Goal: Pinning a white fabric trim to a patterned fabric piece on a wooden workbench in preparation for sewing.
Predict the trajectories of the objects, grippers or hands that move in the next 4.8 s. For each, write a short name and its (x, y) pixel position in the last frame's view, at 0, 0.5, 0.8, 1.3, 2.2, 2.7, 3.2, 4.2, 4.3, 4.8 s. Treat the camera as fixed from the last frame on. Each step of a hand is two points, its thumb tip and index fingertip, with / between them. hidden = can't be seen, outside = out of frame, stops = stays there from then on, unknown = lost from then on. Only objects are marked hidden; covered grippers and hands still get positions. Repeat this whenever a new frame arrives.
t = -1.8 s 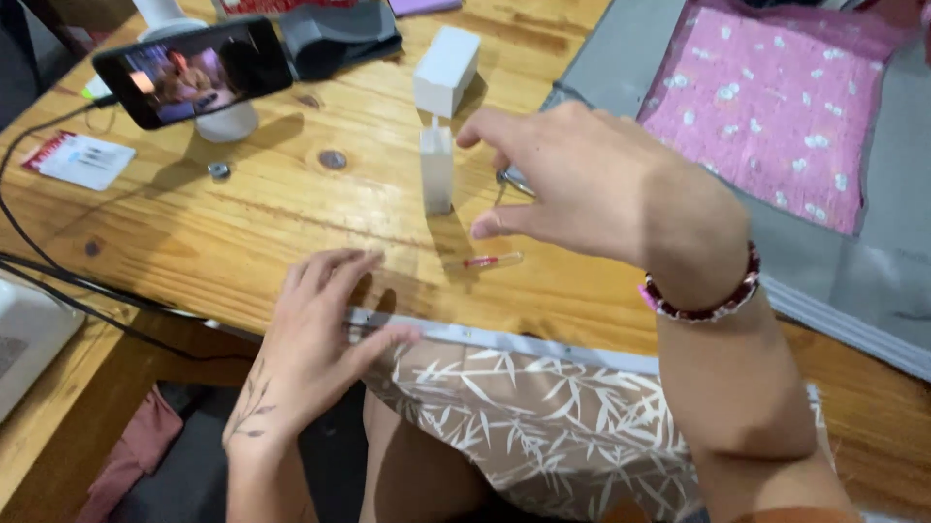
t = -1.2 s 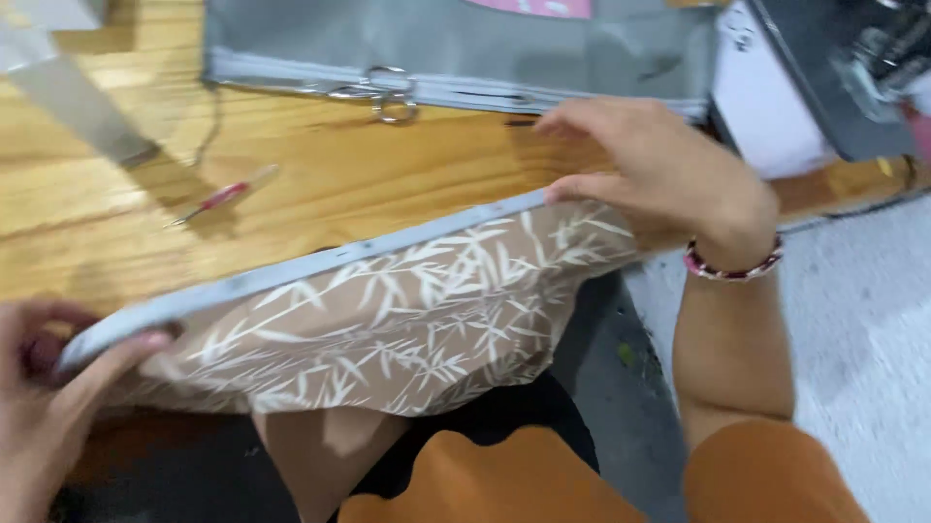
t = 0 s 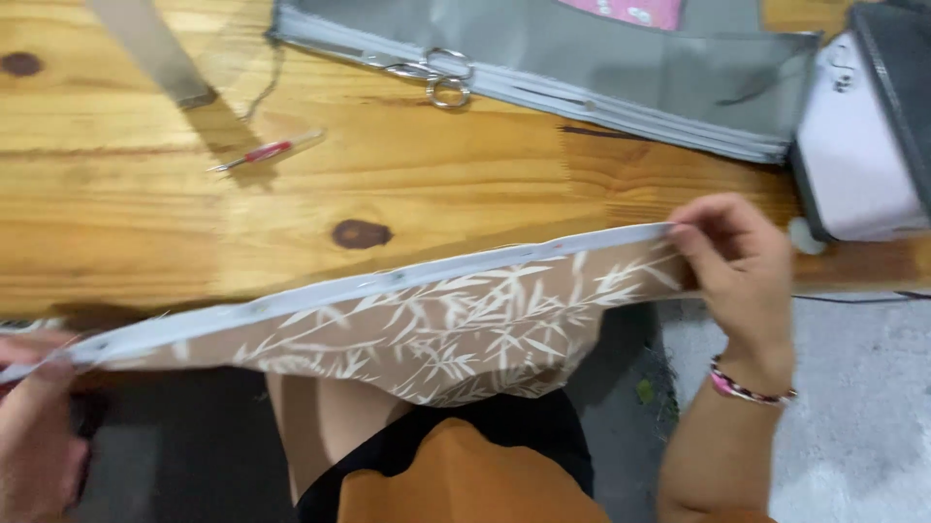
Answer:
tan leaf-print fabric with pinned trim: (422, 327) (470, 324) (445, 320) (427, 324) (451, 271) (457, 265) (448, 266) (446, 295) (444, 295) (438, 290)
left hand: (59, 363)/(50, 375) (70, 320)/(28, 279) (68, 300)/(18, 276) (13, 287)/outside (127, 186)/(130, 174) (145, 173)/(157, 158) (437, 301)/(394, 240) (444, 348)/(404, 237) (448, 361)/(405, 235) (450, 364)/(408, 237)
right hand: (674, 222)/(678, 224) (700, 202)/(700, 196) (703, 199)/(711, 195) (734, 210)/(742, 216) (719, 186)/(725, 187) (705, 180)/(709, 180) (696, 184)/(697, 185) (570, 321)/(591, 222) (567, 321)/(591, 220) (572, 293)/(597, 230)

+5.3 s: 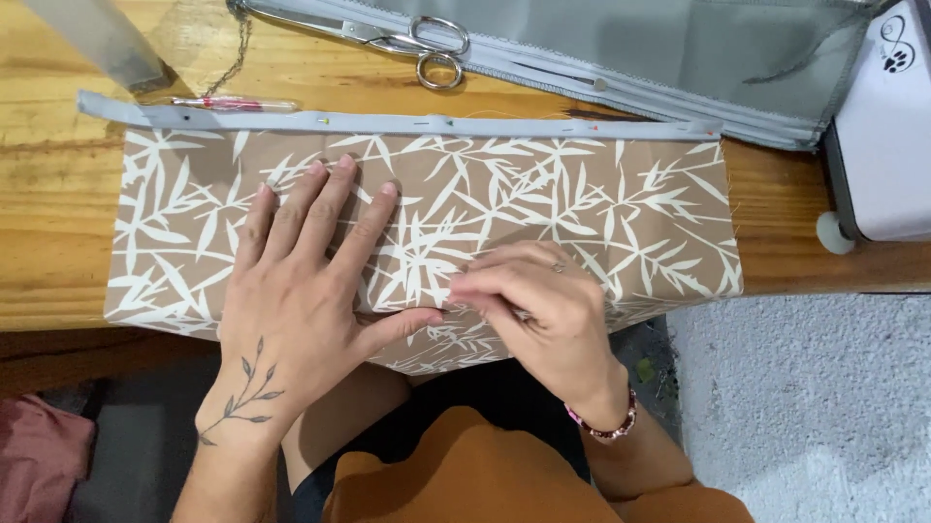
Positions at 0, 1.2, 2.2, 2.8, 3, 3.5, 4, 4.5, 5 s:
left hand: (444, 317)/(392, 183) (423, 297)/(410, 241) (428, 237)/(377, 166) (414, 226)/(369, 164) (413, 228)/(368, 167) (413, 230)/(368, 169) (421, 245)/(374, 176) (344, 278)/(330, 223) (282, 251)/(288, 261)
right hand: (457, 294)/(456, 285) (511, 238)/(505, 223) (411, 209)/(411, 179) (403, 143)/(409, 151) (439, 131)/(431, 155) (409, 146)/(412, 155) (622, 160)/(589, 206) (790, 280)/(772, 271) (812, 267)/(809, 262)

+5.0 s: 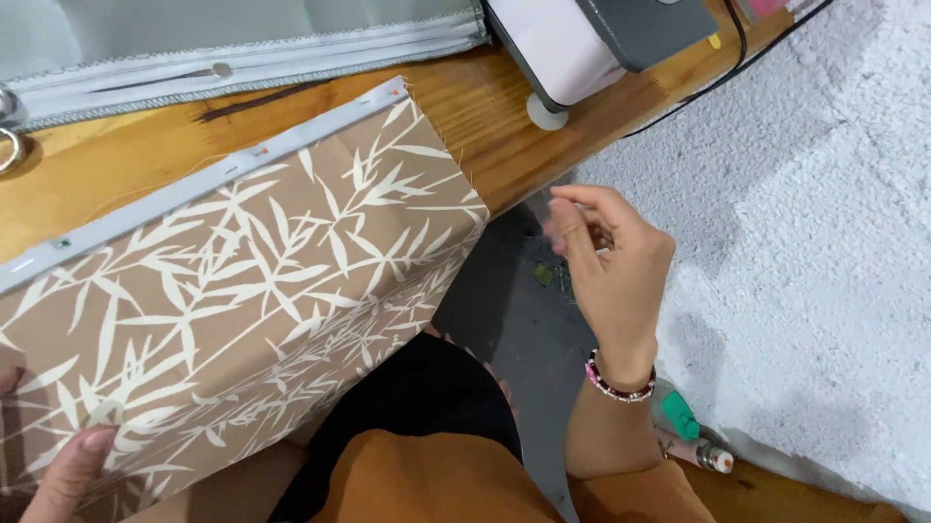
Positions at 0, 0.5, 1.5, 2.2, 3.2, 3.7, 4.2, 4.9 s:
tan leaf-print fabric with pinned trim: (189, 317) (189, 317) (189, 317) (189, 317) (189, 317) (189, 317) (189, 317) (266, 343)
right hand: (555, 199)/(551, 195) (521, 218)/(534, 221) (424, 159)/(425, 117) (481, 132)/(449, 76) (587, 220)/(574, 216) (615, 226)/(617, 240) unknown

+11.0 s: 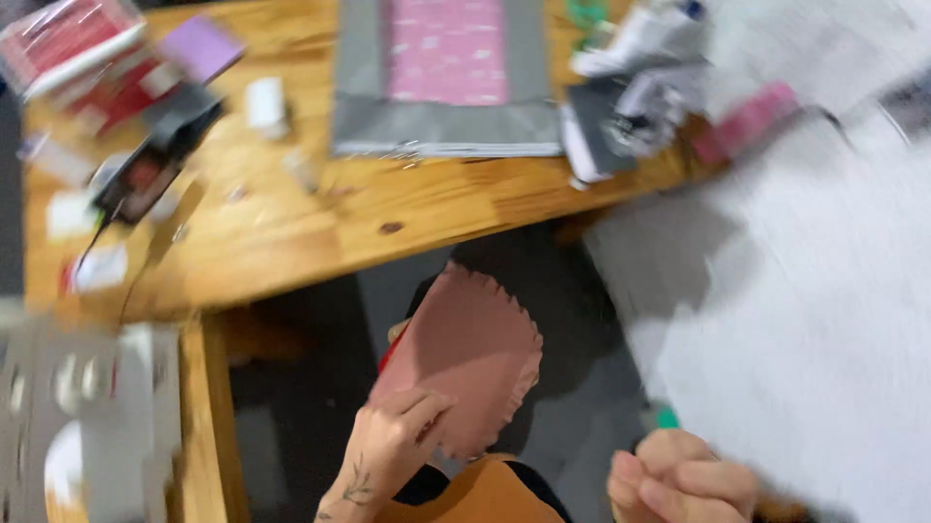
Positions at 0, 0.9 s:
pink ruffled seat cushion: (458, 363) (620, 275)
left hand: (441, 420)/(452, 407) (683, 331)/(677, 337)
right hand: (626, 451)/(646, 480) (848, 202)/(843, 215)

